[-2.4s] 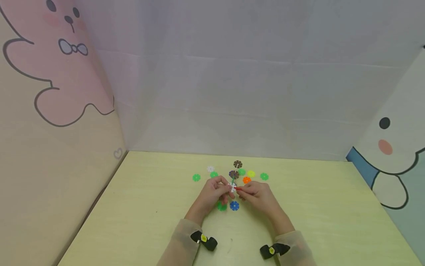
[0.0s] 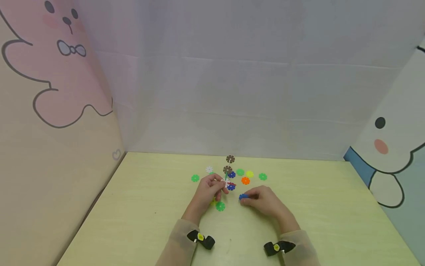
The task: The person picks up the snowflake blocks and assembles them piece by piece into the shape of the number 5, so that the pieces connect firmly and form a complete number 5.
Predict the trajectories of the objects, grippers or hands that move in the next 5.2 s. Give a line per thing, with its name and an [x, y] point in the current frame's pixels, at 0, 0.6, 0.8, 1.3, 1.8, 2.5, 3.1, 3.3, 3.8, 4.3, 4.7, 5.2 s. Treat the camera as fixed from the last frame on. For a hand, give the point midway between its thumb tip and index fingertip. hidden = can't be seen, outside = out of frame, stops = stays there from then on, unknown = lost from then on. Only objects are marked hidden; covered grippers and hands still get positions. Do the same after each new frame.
multicolored snowflake block assembly: [227, 174] [227, 174] [227, 174] [227, 175] [228, 176] [230, 176] [230, 177] [230, 177] [229, 177] [216, 170] [209, 170] [211, 172]
light blue snowflake block: [243, 197] [245, 189] [245, 188] [241, 188] [239, 188] [240, 189] [240, 189] [240, 189] [240, 189] [228, 180] [220, 179] [221, 181]
left hand: [223, 183] [223, 183] [223, 183] [224, 184] [225, 184] [226, 186] [226, 186] [226, 186] [226, 187] [214, 180] [206, 179] [207, 180]
right hand: [240, 201] [243, 190] [243, 188] [241, 190] [239, 191] [238, 191] [238, 190] [238, 190] [238, 190] [228, 195] [219, 205] [220, 210]

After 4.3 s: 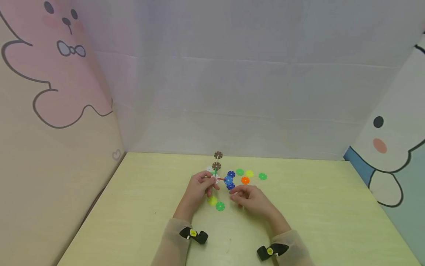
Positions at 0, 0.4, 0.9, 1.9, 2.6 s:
green snowflake block: [220, 206] [220, 206] [221, 210] [226, 196] [234, 208]
right hand: [229, 196] [219, 206] [221, 211] [227, 199] [231, 208]

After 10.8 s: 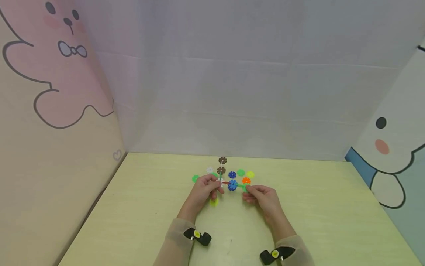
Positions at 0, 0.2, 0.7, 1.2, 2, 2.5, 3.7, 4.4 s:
multicolored snowflake block assembly: [221, 175] [221, 175] [221, 177] [222, 177] [227, 178] [226, 179] [234, 174] [218, 173]
light blue snowflake block: [233, 184] [233, 185] [232, 186] [232, 188] [228, 193] [227, 193] [231, 180] [215, 179]
green snowflake block: [240, 186] [240, 186] [239, 189] [239, 191] [231, 200] [230, 200] [231, 187] [216, 184]
green snowflake block: [246, 188] [246, 188] [244, 191] [244, 192] [232, 205] [233, 205] [233, 193] [217, 190]
left hand: [219, 184] [219, 184] [219, 185] [219, 185] [221, 181] [220, 183] [227, 189] [215, 187]
right hand: [244, 188] [244, 189] [244, 191] [242, 191] [232, 209] [232, 207] [233, 196] [223, 203]

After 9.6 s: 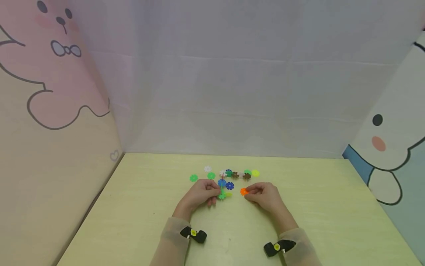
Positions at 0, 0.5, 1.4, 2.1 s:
orange snowflake block: [244, 191] [244, 192] [236, 185] [239, 196]

